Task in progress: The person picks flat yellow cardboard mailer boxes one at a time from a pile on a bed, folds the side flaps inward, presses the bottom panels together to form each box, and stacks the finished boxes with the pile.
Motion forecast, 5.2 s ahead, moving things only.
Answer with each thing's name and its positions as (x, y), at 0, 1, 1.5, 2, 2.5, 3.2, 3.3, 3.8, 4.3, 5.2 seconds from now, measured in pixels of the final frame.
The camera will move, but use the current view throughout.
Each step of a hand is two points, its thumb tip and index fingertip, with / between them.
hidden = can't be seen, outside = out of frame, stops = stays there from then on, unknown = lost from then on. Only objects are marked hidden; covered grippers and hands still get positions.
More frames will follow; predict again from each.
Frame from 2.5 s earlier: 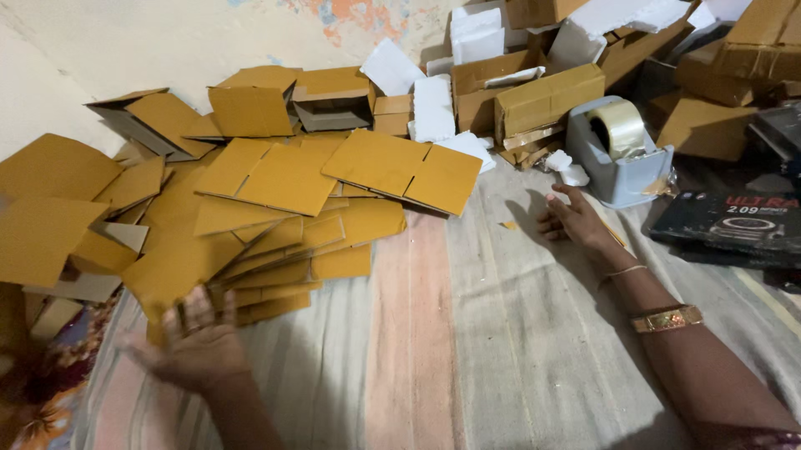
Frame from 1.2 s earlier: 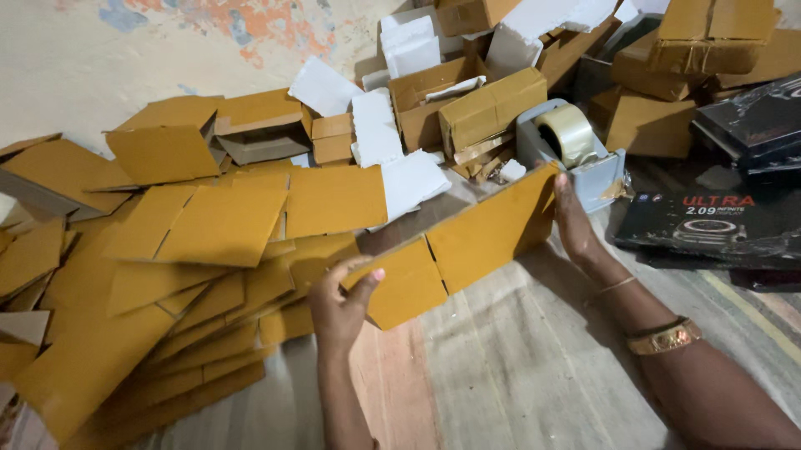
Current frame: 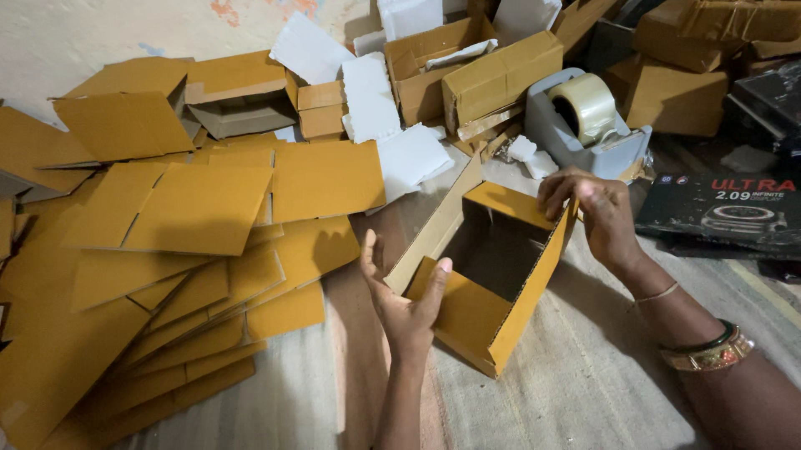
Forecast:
yellow cardboard mailer box: (486, 269) (483, 266) (487, 267) (497, 273) (491, 275) (485, 273) (490, 274) (496, 269) (487, 271) (456, 230)
left hand: (442, 265)/(373, 233) (485, 319)/(468, 348) (450, 287)/(397, 256) (466, 292)/(455, 293) (473, 291)/(428, 251) (459, 316)/(436, 264) (455, 317)/(435, 265) (452, 325)/(432, 278) (452, 315)/(433, 300) (434, 307)/(381, 257)
right hand: (588, 188)/(553, 214) (567, 189)/(558, 192) (536, 198)/(535, 183) (534, 201)/(514, 182) (521, 214)/(511, 197) (517, 228)/(502, 211) (527, 215)/(517, 200) (463, 323)/(450, 304) (513, 219)/(518, 177) (513, 212)/(492, 186)

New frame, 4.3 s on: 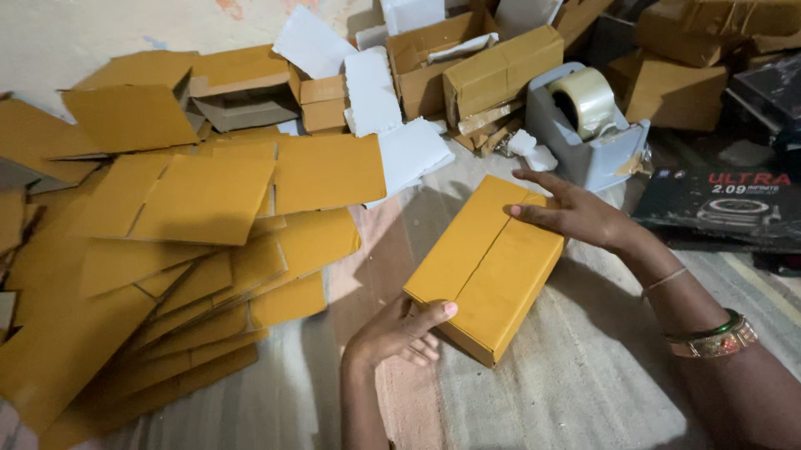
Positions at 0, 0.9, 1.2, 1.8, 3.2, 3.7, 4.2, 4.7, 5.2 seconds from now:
yellow cardboard mailer box: (487, 265) (463, 226) (455, 251) (470, 258) (486, 274) (479, 270) (473, 266) (460, 253) (446, 247)
left hand: (451, 307)/(433, 293) (433, 300)/(381, 249) (405, 302)/(395, 271) (449, 319)/(443, 297) (430, 296)/(417, 295) (429, 303)/(394, 266) (429, 305)/(386, 253) (400, 283)/(373, 249) (515, 274)/(467, 181)
right hand: (512, 213)/(519, 172) (513, 207)/(493, 181) (542, 234)/(489, 221) (523, 214)/(520, 221) (512, 219)/(520, 214) (499, 225)/(522, 236) (499, 212)/(488, 178) (499, 195)/(484, 181) (496, 189)/(482, 177)

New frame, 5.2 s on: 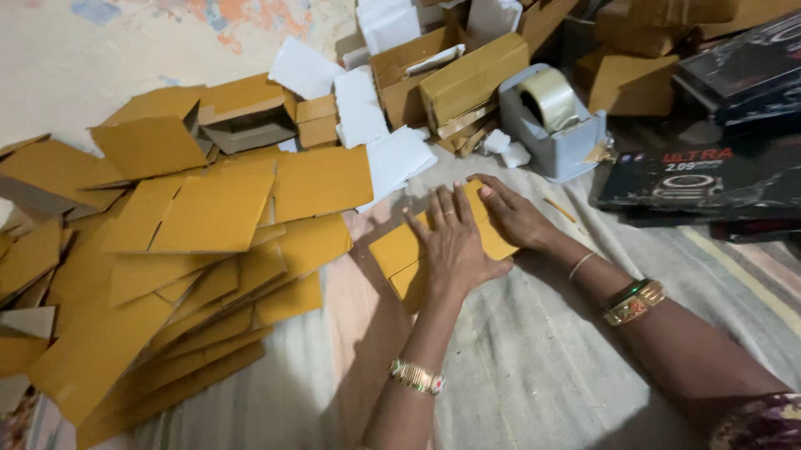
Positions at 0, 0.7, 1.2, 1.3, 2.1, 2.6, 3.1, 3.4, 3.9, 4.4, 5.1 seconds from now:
yellow cardboard mailer box: (441, 246) (445, 242) (449, 244) (462, 241) (472, 245) (472, 250) (475, 241) (471, 248) (471, 252) (473, 244) (463, 245)
left hand: (508, 267)/(454, 182) (493, 277)/(425, 201) (403, 254)/(389, 243) (424, 258)/(411, 243) (444, 263)/(437, 245) (439, 263)/(436, 245) (435, 264)/(426, 243) (437, 261)/(435, 241) (442, 270)/(436, 247) (440, 270)/(438, 251) (474, 284)/(397, 219)
right hand: (483, 188)/(472, 178) (479, 193)/(470, 183) (487, 189)/(474, 175) (498, 180)/(482, 170) (493, 195)/(491, 154) (478, 210)/(470, 179) (436, 287)/(416, 238) (464, 222)/(465, 189) (455, 241)/(471, 189) (500, 186)/(497, 166) (491, 183)/(482, 176)

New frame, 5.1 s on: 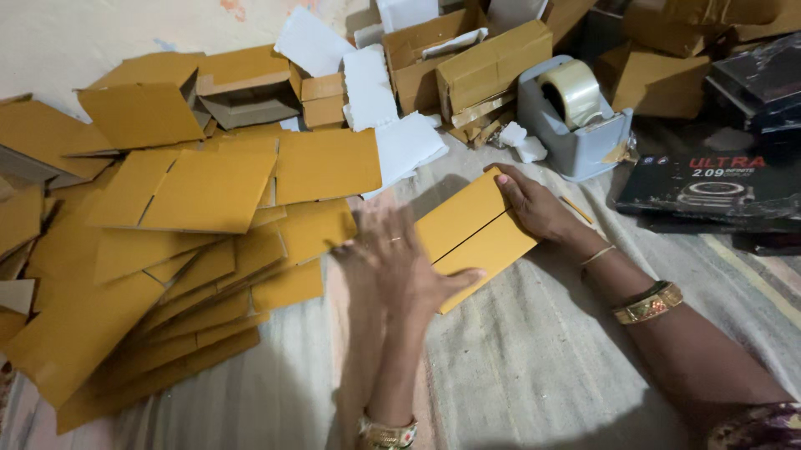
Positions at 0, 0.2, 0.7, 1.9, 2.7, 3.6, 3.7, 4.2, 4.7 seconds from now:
yellow cardboard mailer box: (466, 239) (457, 235) (453, 236) (473, 237) (520, 243) (473, 253) (470, 258) (477, 253) (479, 245)
left hand: (475, 279)/(401, 208) (512, 270)/(451, 182) (517, 255)/(468, 171) (446, 262)/(413, 225) (489, 280)/(506, 264) (554, 248)/(496, 173) (551, 249)/(491, 176) (527, 273)/(460, 197) (434, 250)/(387, 240)
right hand: (500, 177)/(490, 169) (497, 179)/(485, 169) (494, 181)/(485, 170) (508, 176)/(497, 169) (541, 185)/(533, 192) (504, 186)/(493, 184) (501, 188)/(489, 189) (501, 188)/(497, 190) (509, 179)/(497, 180)

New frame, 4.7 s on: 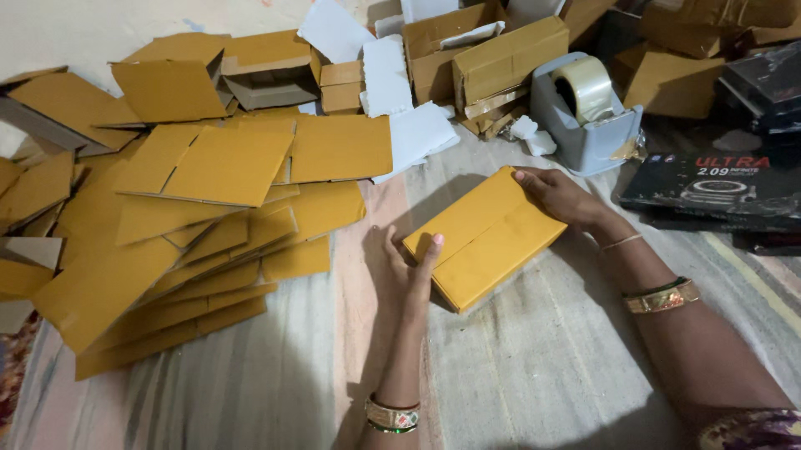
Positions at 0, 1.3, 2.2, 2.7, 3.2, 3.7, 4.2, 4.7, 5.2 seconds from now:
yellow cardboard mailer box: (327, 149) (327, 149) (346, 140) (481, 156) (477, 176) (517, 199) (517, 205) (517, 206) (513, 213)
left hand: (439, 238)/(394, 227) outside/(15, 293) (382, 150)/(392, 150) (402, 226)/(386, 219) (377, 221)/(365, 185) (444, 226)/(413, 176) (461, 226)/(463, 214) (431, 209)/(451, 203) (440, 210)/(415, 180)
right hand: (519, 174)/(506, 176) (535, 161)/(519, 168) (516, 195)/(516, 161) (567, 154)/(563, 147) (611, 146)/(572, 127) (603, 139)/(573, 118) (548, 190)/(548, 154) (553, 178)/(556, 116) (583, 184)/(559, 160)

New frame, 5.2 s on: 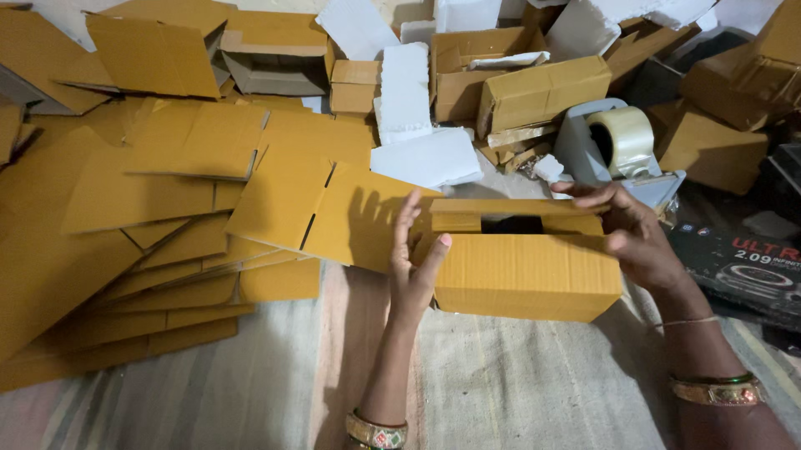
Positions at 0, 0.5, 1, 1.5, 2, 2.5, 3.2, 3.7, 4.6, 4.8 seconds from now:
yellow cardboard mailer box: (524, 257) (526, 255) (520, 253) (508, 249) (504, 247) (506, 248) (505, 247) (508, 250) stops
left hand: (445, 239)/(421, 201) (449, 238)/(454, 224) (458, 232)/(460, 218) (516, 220)/(519, 188) (515, 217)/(482, 175) (492, 209)/(469, 174) (451, 224)/(433, 212) (439, 224)/(425, 208) (438, 230)/(424, 205) (448, 233)/(435, 210)
right hand: (604, 240)/(578, 208) (573, 260)/(556, 217) (566, 250)/(547, 203) (518, 254)/(527, 209) (509, 256)/(521, 214) (507, 256)/(502, 215) (531, 240)/(527, 203) (536, 240)/(530, 216) (527, 259)/(519, 213) (486, 272)/(466, 233)

